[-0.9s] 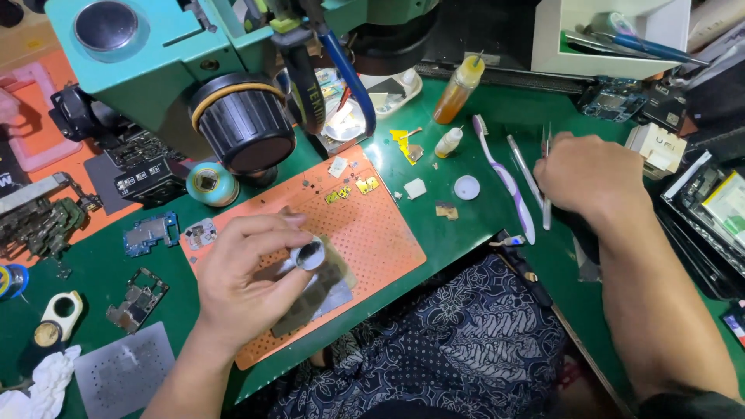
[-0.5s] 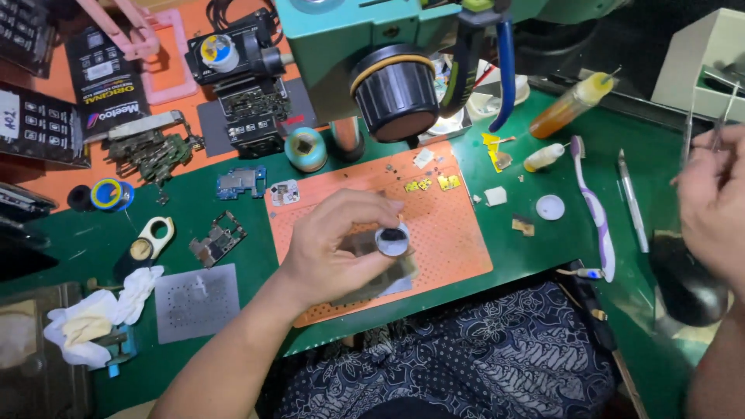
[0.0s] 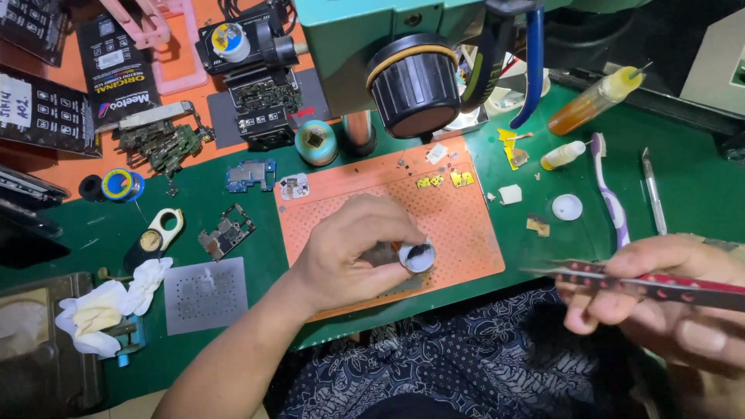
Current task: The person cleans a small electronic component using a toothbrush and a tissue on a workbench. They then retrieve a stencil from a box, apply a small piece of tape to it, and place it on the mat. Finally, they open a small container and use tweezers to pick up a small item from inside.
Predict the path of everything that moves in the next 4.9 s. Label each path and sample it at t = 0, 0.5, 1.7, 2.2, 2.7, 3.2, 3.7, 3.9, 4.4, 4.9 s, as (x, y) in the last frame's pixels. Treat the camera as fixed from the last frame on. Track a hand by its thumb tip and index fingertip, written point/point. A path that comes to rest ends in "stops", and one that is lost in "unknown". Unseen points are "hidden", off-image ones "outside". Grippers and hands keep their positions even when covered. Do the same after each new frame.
small round white container: (417, 256) (435, 273) (444, 278) stops
red metal tweezers: (652, 285) (551, 358) (528, 352) stops
left hand: (425, 257)/(421, 240) (442, 272)/(437, 260) (453, 283)/(448, 266) (454, 282)/(450, 267) (451, 283)/(445, 267) stops
right hand: (684, 329)/(620, 270) (511, 351)/(513, 325) (488, 334)/(487, 315) (486, 333)/(485, 314) (487, 334)/(481, 317) (483, 329)/(477, 313) (486, 331)/(481, 313) (485, 330)/(480, 314) (494, 336)/(494, 318) (483, 334)/(479, 314)

